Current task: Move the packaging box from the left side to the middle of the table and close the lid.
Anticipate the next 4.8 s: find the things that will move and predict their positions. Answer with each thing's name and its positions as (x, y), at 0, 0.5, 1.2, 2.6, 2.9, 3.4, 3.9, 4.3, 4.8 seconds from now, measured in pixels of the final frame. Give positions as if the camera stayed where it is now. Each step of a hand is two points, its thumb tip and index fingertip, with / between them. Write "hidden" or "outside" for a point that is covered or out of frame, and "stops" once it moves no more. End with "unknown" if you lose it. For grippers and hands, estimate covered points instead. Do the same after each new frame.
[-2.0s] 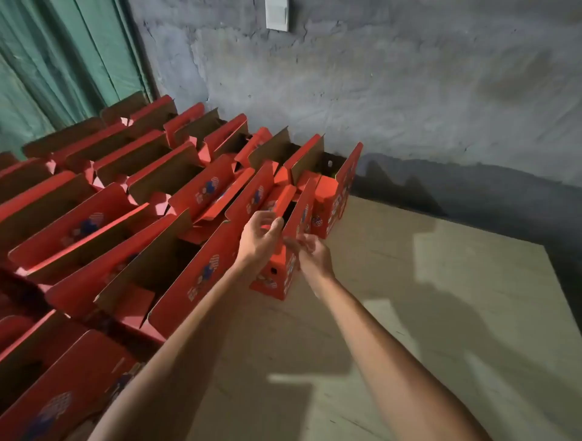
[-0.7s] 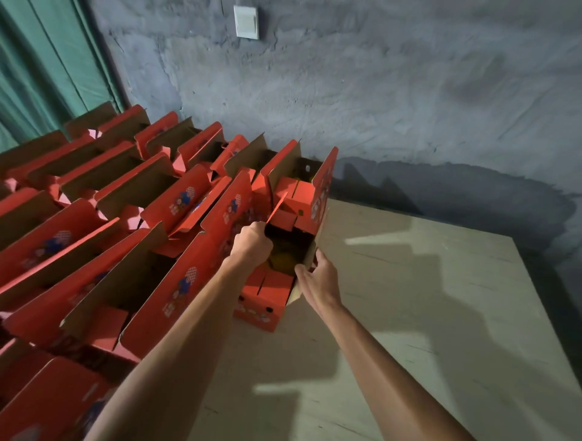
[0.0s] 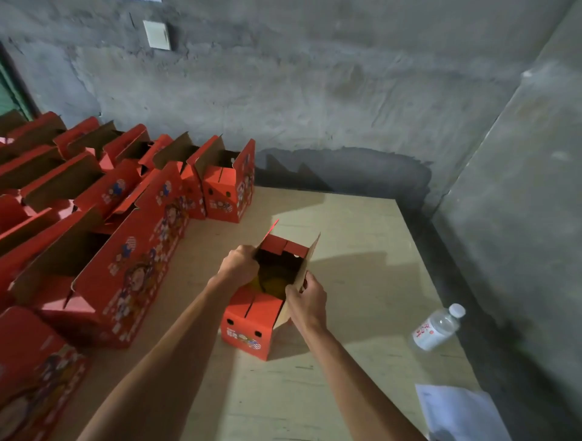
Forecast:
red fruit packaging box: (266, 296) (300, 321) (324, 350) (327, 350) (328, 348) (325, 345) (324, 345) (326, 342) (324, 338)
left hand: (249, 265)/(260, 258) (281, 270)/(293, 261) (318, 316)/(332, 294) (263, 312)/(286, 316) (272, 302)/(272, 311) (291, 322)/(286, 320) (303, 326)/(291, 295) (303, 321)/(282, 291) (301, 319)/(278, 290)
right hand: (289, 292)/(292, 275) (337, 294)/(342, 303) (351, 342)/(354, 350) (387, 338)/(380, 332) (402, 315)/(382, 325) (372, 330)/(378, 313) (364, 337)/(372, 316) (363, 330)/(376, 316) (381, 303)/(403, 297)

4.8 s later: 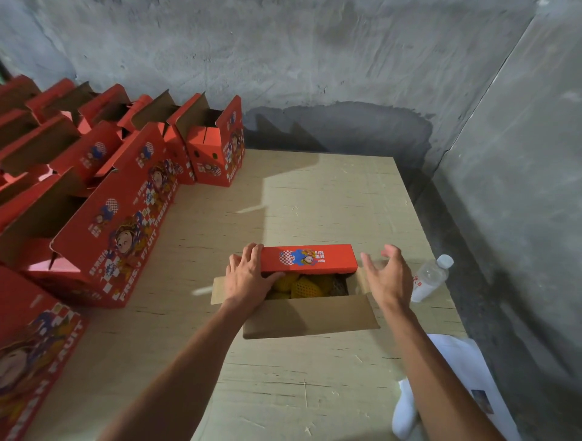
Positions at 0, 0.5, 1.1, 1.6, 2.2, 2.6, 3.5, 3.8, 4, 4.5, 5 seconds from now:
left hand: (284, 272)/(261, 246) (284, 272)/(260, 245) (248, 264)/(212, 263) (281, 298)/(271, 277) (228, 288)/(253, 278) (257, 312)/(253, 279) (288, 268)/(287, 264) (286, 266)/(283, 268) (285, 266)/(283, 270) (289, 263)/(286, 266) (294, 261)/(249, 248)
right hand: (363, 254)/(387, 247) (345, 273)/(338, 266) (345, 274)/(337, 262) (344, 275)/(336, 264) (342, 285)/(340, 286) (369, 302)/(347, 286) (332, 268)/(334, 265) (336, 267)/(337, 270) (338, 266)/(339, 274) (335, 264)/(336, 263) (345, 264)/(358, 253)

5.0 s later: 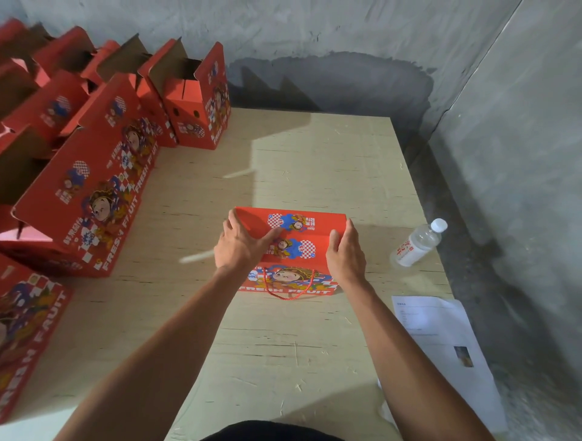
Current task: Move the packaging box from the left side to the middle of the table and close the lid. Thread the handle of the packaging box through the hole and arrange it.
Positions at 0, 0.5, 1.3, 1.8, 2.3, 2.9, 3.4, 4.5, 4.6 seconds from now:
red fruit packaging box: (288, 252) (291, 251) (289, 255) (274, 252) (264, 259) (258, 261) (255, 228) (274, 229) (274, 231)
left hand: (284, 226)/(235, 213) (282, 227)/(236, 213) (255, 227)/(237, 213) (245, 229)/(225, 227) (235, 225)/(229, 251) (195, 208)/(223, 196) (259, 195)/(250, 170) (230, 199)/(238, 203) (211, 197)/(218, 199)
right hand: (337, 229)/(350, 218) (341, 231)/(350, 224) (346, 243)/(359, 226) (306, 243)/(324, 259) (281, 248)/(284, 239) (225, 212)/(232, 228) (254, 131)/(253, 150) (289, 172)/(286, 186) (309, 161)/(303, 173)

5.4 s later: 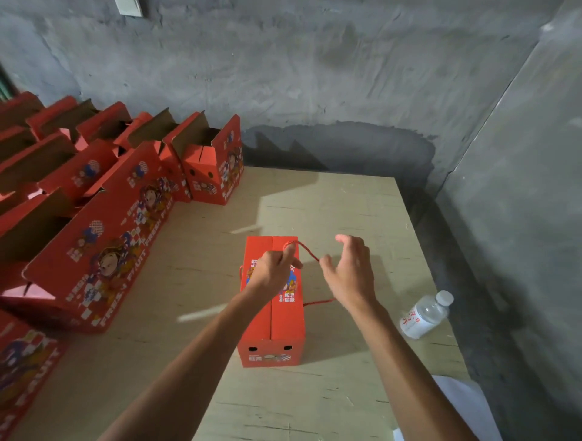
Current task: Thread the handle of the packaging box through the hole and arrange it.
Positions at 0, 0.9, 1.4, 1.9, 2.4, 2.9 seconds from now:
left hand: (292, 245)/(300, 269) (264, 290)/(243, 274) (263, 286)/(258, 288) (282, 289)/(277, 270) unknown
right hand: (328, 257)/(335, 246) (267, 290)/(284, 286) (270, 289)/(281, 279) (325, 274)/(328, 286) (315, 288)/(308, 290) (311, 281)/(318, 291)

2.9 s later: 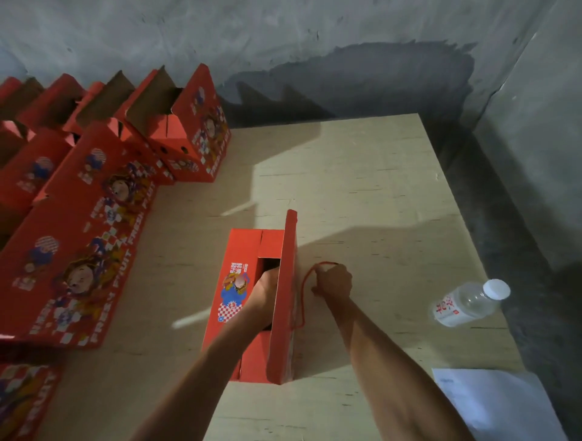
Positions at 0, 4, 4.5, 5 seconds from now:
red fruit packaging box: (255, 305) (248, 322) (241, 327) (253, 319)
left hand: (287, 281)/(296, 284) (234, 311)/(220, 281) (238, 319)/(220, 280) (249, 323)/(216, 280)
right hand: (316, 268)/(326, 278) (252, 280)/(260, 248) unknown

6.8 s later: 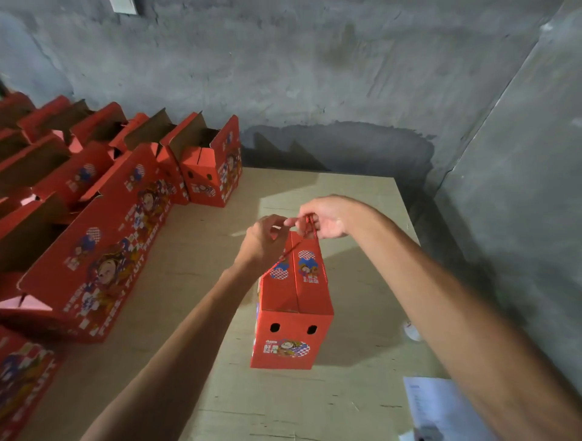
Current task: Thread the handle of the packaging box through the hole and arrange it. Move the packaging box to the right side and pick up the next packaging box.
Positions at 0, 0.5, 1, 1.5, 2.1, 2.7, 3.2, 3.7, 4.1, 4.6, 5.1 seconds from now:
red fruit packaging box: (292, 303) (337, 269) (355, 267) (362, 250) (383, 208) (386, 196) stops
red fruit packaging box: (209, 162) (209, 162) (209, 162) (209, 162) (209, 162) (209, 162) (210, 162) (218, 173) (239, 203) (271, 271) (271, 317)
left hand: (286, 225)/(289, 226) (337, 194)/(331, 212) (370, 219)/(365, 205) (383, 249)/(366, 205) (383, 183)/(380, 172) (305, 158)/(306, 158) (184, 149)/(182, 139) (179, 150)/(178, 145) (200, 191)/(200, 200) (227, 305)/(235, 308) (268, 394)/(276, 388)
right hand: (299, 222)/(294, 220) (353, 199)/(350, 198) (375, 207)/(372, 206) (386, 169)/(381, 177) (398, 149)/(391, 151) (308, 141)/(322, 127) (204, 149)/(224, 145) (223, 157)/(228, 160) (254, 199)/(257, 204) (302, 283)/(299, 291) (310, 311)/(342, 310)

